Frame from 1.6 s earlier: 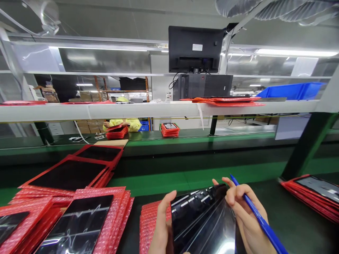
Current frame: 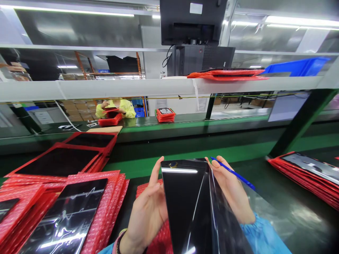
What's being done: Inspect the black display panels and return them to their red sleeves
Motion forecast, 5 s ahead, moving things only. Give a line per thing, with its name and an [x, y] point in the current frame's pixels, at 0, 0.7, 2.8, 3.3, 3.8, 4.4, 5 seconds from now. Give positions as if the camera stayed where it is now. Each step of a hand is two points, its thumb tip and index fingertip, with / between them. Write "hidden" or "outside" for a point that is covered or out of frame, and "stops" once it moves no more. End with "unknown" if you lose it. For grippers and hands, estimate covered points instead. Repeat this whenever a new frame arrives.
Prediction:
blue pen: [234, 174] [248, 202] hidden hidden [212, 240] outside [218, 240]
black display panel with protective film: [193, 210] [198, 222] [155, 234] [92, 247] outside [76, 198] [76, 198]
black display panel with protective film: hidden hidden hidden [170, 240] [170, 240] [170, 240] [176, 245]
red bubble-wrap sleeve: [159, 219] [159, 219] [159, 219] [97, 238] [57, 250] [84, 188] [84, 188]
left hand: [163, 182]/[161, 157] [176, 228]/[178, 181] [141, 235]/[141, 224] unknown
right hand: [213, 162]/[219, 157] [221, 177]/[230, 175] unknown

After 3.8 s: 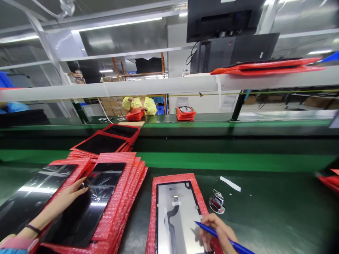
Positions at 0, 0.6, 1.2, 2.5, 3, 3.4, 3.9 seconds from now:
blue pen: [224, 238] outside [230, 241] [247, 199] [246, 208] [247, 215] [254, 218]
black display panel with protective film: [90, 202] [114, 168] stops
black display panel with protective film: [179, 219] [179, 219] [186, 224] [184, 173] [179, 169] [181, 168] [186, 172]
red bubble-wrap sleeve: [101, 201] [119, 161] stops
left hand: [90, 180]/[88, 181] [141, 215]/[143, 203] [167, 213]/[168, 209] [164, 153]/[157, 142] [159, 157]/[152, 145] [159, 156]/[155, 144] [167, 161]/[156, 146]
right hand: [213, 224]/[201, 225] [197, 244]/outside [203, 227]/[210, 242] [214, 187]/[211, 171] [205, 195]/[203, 173] [210, 195]/[208, 171] [211, 183]/[214, 194]

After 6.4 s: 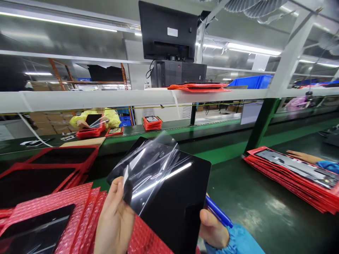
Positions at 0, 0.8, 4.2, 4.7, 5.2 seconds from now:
blue pen: [218, 212] [216, 226] [238, 196] [228, 192] [217, 189]
black display panel with protective film: [164, 192] [136, 190] [179, 208] [184, 209] [176, 209]
left hand: [121, 179]/[123, 177] [94, 180]/[94, 182] unknown
right hand: [197, 204]/[183, 184] [183, 216]/[176, 184] [214, 191]/[224, 195] [207, 186]/[217, 185] [193, 176]/[198, 178]

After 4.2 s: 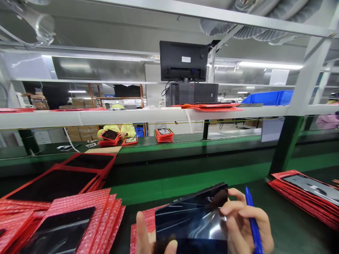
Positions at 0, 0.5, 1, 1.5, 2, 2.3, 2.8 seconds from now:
blue pen: [253, 220] [243, 214] [231, 211] [235, 206] [237, 203] [235, 201] [232, 201]
black display panel with protective film: [192, 224] [196, 226] [188, 226] [189, 227] [191, 231] stops
right hand: [227, 212]/[238, 216] [220, 205]/[231, 206] [206, 193]/[211, 197] [211, 192]/[221, 194] [216, 185]/[221, 186] [212, 188]/[220, 186] [206, 192]/[215, 188]

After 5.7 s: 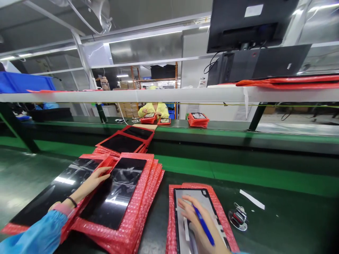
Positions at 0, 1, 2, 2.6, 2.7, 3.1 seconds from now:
blue pen: [203, 224] [146, 184] outside [258, 252] [273, 253] [337, 244]
black display panel with protective film: [114, 192] [112, 196] [143, 190] stops
black display panel with silver back: [200, 220] [200, 220] [200, 220] [212, 231] [215, 229] [228, 196]
red bubble-wrap sleeve: [121, 194] [119, 200] [149, 191] stops
left hand: [111, 170]/[112, 168] [121, 165]/[122, 167] [175, 221]/[175, 213] [201, 223]/[195, 200] [202, 218]/[197, 194] [209, 176]/[199, 160]
right hand: [190, 209]/[183, 197] [141, 178]/[149, 176] [222, 252]/outside [233, 228]/[236, 246] [244, 224]/[241, 240] [287, 193]/[262, 187]

